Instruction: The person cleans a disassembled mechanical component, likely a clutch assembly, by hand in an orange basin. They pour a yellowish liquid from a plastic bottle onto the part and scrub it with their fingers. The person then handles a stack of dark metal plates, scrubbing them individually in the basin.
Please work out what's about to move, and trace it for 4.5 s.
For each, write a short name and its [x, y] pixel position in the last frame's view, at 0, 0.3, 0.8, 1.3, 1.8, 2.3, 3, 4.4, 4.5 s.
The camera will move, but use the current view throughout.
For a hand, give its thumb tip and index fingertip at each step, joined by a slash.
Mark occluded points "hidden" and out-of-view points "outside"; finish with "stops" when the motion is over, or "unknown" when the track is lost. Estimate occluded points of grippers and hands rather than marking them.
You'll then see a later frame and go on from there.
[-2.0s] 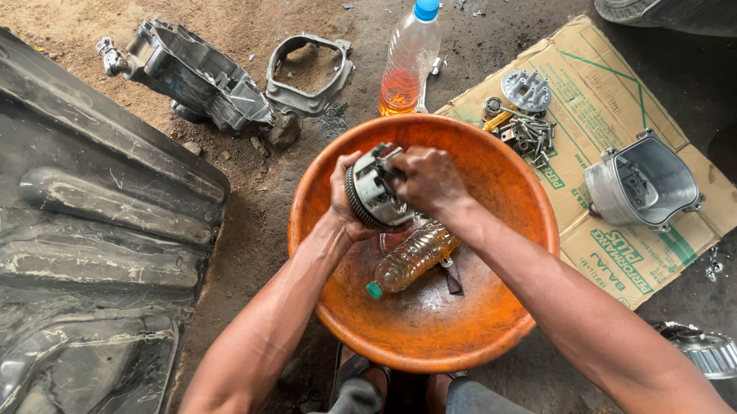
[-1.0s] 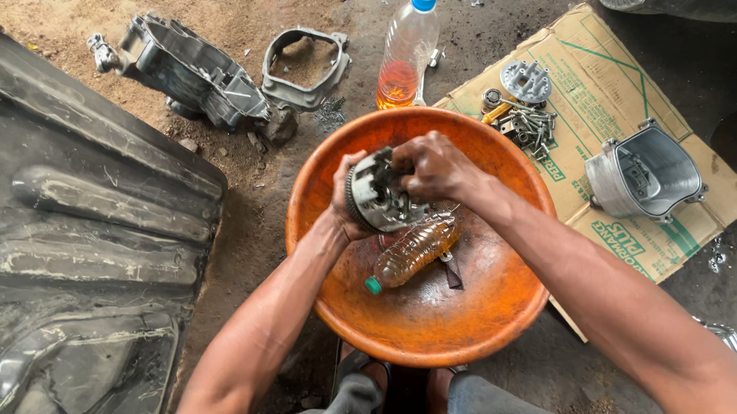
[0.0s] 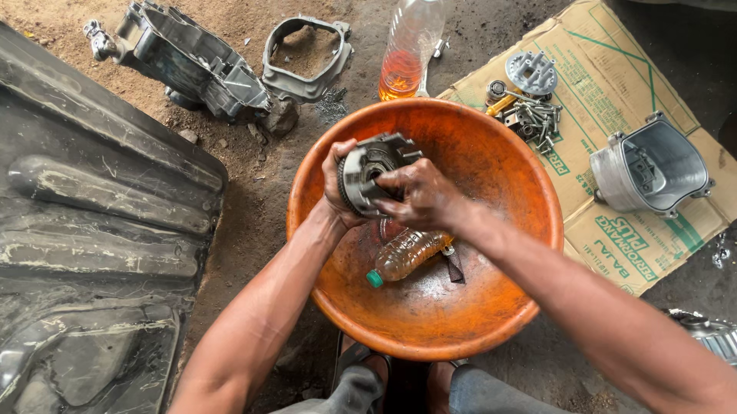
small dark scouring pad: hidden hidden hidden [400, 185] [398, 174] [395, 163] hidden [399, 148] [399, 152]
right hand: [373, 203]/[370, 191] [386, 157]/[388, 151] [397, 161]/[409, 164] [413, 186]/[410, 182] [388, 199]/[383, 187] [393, 167]/[394, 163] [381, 197]/[386, 185] [390, 152]/[401, 148] [387, 185]/[393, 177]

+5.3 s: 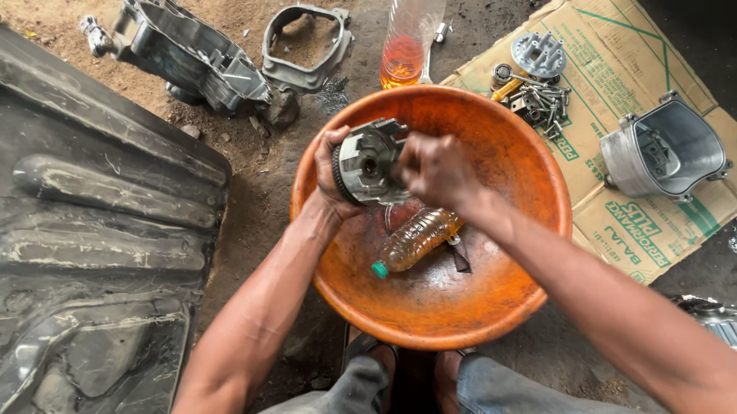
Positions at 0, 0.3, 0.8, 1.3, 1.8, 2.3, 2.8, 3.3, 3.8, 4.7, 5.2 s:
metal clutch basket with gear ring: [370, 163] [378, 167] [366, 162] [385, 175] [396, 182] [399, 187] [387, 195] [412, 213] stops
green-capped plastic bottle of yellowish liquid: [419, 238] [419, 238] [419, 238] [419, 238] [419, 238] [418, 242] [481, 168] [495, 139] [503, 134] [401, 152] [425, 162]
small dark scouring pad: [397, 164] [388, 136] [369, 159] [422, 166] [445, 162] [443, 168] stops
left hand: [344, 129]/[386, 131] [350, 136]/[395, 138] [346, 127]/[393, 126] [384, 145]/[398, 122] [416, 194]/[397, 131] [405, 181]/[388, 150] [394, 196]/[375, 153] [415, 215]/[405, 173] [424, 194]/[429, 170] [411, 151]/[411, 131] [443, 162]/[434, 134]
right hand: [398, 169]/[406, 166] [389, 143]/[402, 136] [372, 163]/[384, 160] [439, 156]/[448, 147] [461, 167]/[468, 162] [419, 204]/[473, 188] [487, 140]/[481, 134] [524, 94]/[504, 93] [551, 73]/[537, 92] [464, 190]/[463, 192] [462, 197]/[469, 190]

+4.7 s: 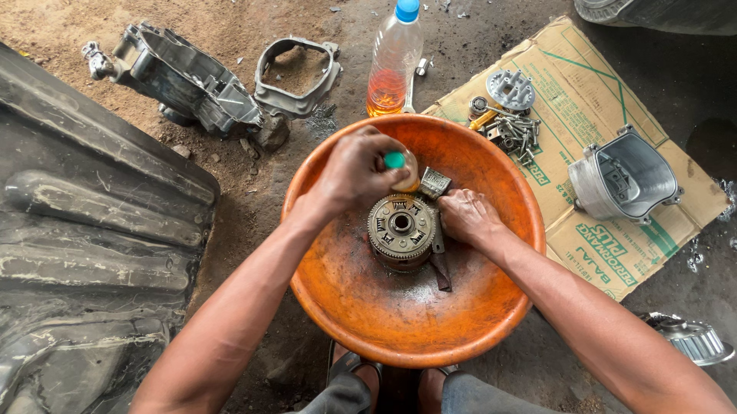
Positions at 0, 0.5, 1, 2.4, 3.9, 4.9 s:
green-capped plastic bottle of yellowish liquid: [400, 170] [418, 178] [418, 178] [417, 179] stops
left hand: [403, 172]/[403, 154] [433, 183]/[425, 157] [435, 184]/[425, 157] [440, 188]/[429, 160] [436, 184]/[428, 161] [435, 183]/[426, 164]
right hand: [452, 211]/[451, 213] [449, 218]/[456, 211] [451, 213]/[459, 219] [456, 171]/[450, 164] [441, 163]/[442, 154] [436, 166]/[439, 159]

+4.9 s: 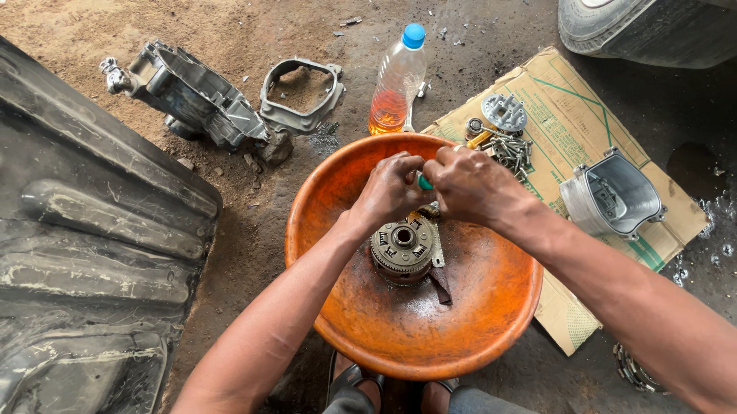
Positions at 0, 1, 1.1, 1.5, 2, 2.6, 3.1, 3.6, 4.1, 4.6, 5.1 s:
green-capped plastic bottle of yellowish liquid: [418, 193] [419, 191] [419, 191] [419, 194] [417, 193] [417, 194] [417, 194] [419, 193] [417, 199] [456, 168] [465, 178]
thin bent wire pin: hidden [433, 179] hidden hidden hidden hidden hidden hidden [447, 242] stops
left hand: [435, 195]/[425, 177] [436, 197]/[424, 180] [435, 199]/[424, 179] [436, 201]/[420, 181] [435, 198]/[422, 181] [433, 200]/[423, 180] [438, 199]/[425, 181] [435, 201]/[425, 179] [434, 179]/[426, 176] [409, 203]/[404, 184] [422, 226]/[419, 205]
right hand: [435, 179]/[439, 173] [437, 173]/[435, 174] [447, 174]/[435, 178] [437, 180]/[427, 180] [425, 186]/[426, 171] [427, 183]/[430, 180] [431, 184]/[431, 181] [467, 218]/[465, 218] [428, 170]/[415, 188] [459, 178]/[453, 147] [479, 151]/[484, 134]

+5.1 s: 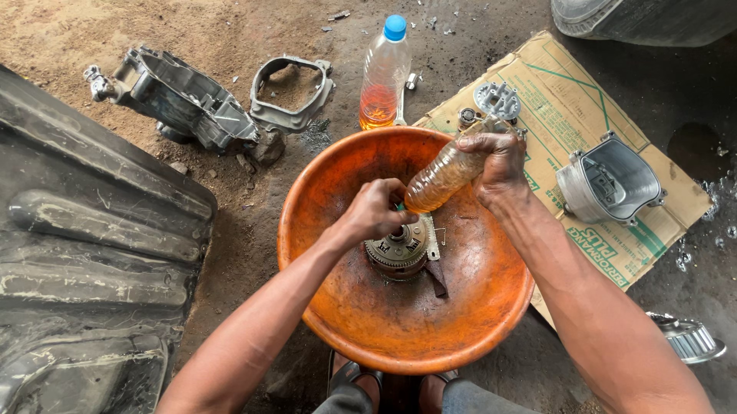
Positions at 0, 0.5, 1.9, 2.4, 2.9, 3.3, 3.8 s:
green-capped plastic bottle of yellowish liquid: [455, 169] [488, 157] [481, 170] [473, 167] [452, 161] [448, 155] [439, 161]
left hand: [415, 219]/[412, 198] [383, 207]/[388, 211] [370, 199]/[368, 196] [366, 201]/[363, 199] [361, 195]/[354, 207] [358, 220]/[359, 210] [379, 258]/[364, 201]
right hand: [467, 142]/[472, 124] [502, 120]/[523, 121] [500, 132]/[523, 137] [492, 130]/[508, 123] [459, 122]/[474, 115] [456, 113]/[476, 111] [444, 130]/[458, 108]

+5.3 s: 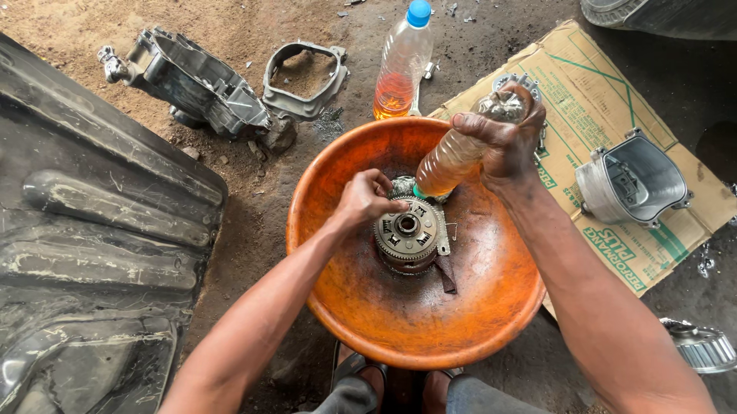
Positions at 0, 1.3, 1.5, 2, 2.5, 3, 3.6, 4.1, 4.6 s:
green-capped plastic bottle of yellowish liquid: [468, 147] [489, 136] [500, 131] [499, 125] [487, 129] [487, 125] [480, 133] [494, 123] [488, 120]
left hand: [403, 207]/[385, 192] [410, 189]/[416, 184] [430, 179]/[425, 195] [419, 188]/[407, 186] [406, 179]/[422, 174] [373, 147]/[430, 174] [401, 152]/[404, 187] [412, 159]/[433, 189] [415, 170]/[420, 189]
right hand: [461, 125]/[490, 111] [503, 100]/[527, 105] [509, 91]/[541, 100] [528, 77]/[554, 81] [511, 83]/[536, 79] [504, 84]/[531, 83] [505, 90]/[532, 79] [510, 79]/[536, 93] [489, 81]/[517, 89]

